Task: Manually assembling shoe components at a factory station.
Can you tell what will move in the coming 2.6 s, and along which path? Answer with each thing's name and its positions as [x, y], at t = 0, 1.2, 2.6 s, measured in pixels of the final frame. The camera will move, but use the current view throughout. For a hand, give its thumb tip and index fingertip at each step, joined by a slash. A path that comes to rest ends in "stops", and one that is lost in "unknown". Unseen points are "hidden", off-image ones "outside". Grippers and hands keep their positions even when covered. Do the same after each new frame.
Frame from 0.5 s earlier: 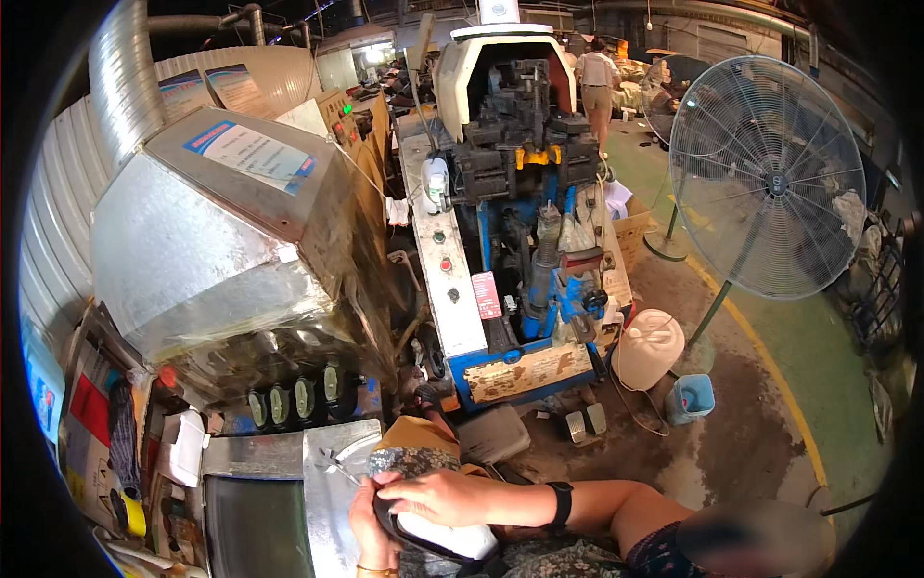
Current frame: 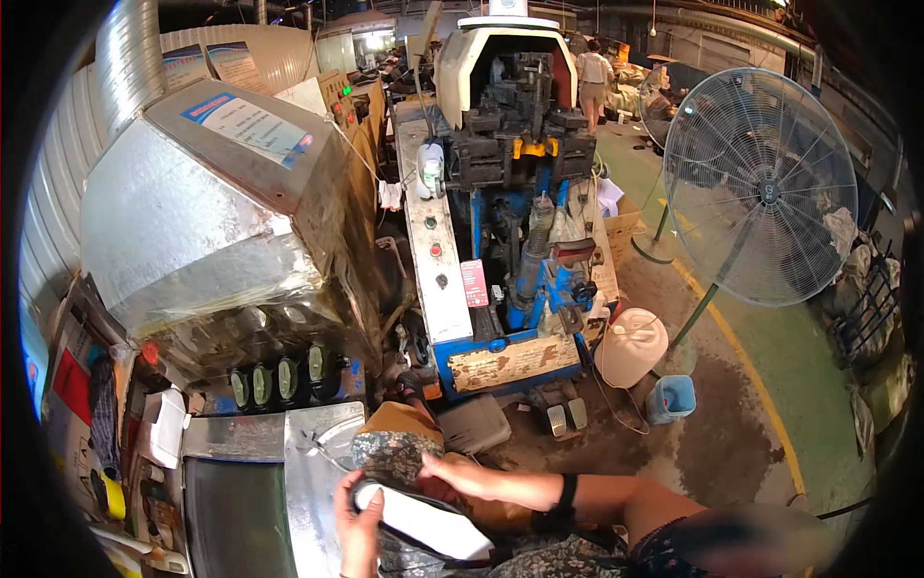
black shoe with white insole: [422, 526] [401, 520] [408, 524]
left hand: [380, 496]/[362, 475] [378, 512]/[365, 506] [373, 476]/[373, 461]
right hand: [424, 459]/[414, 485] [407, 514]/[402, 475] [372, 471]/[358, 469]

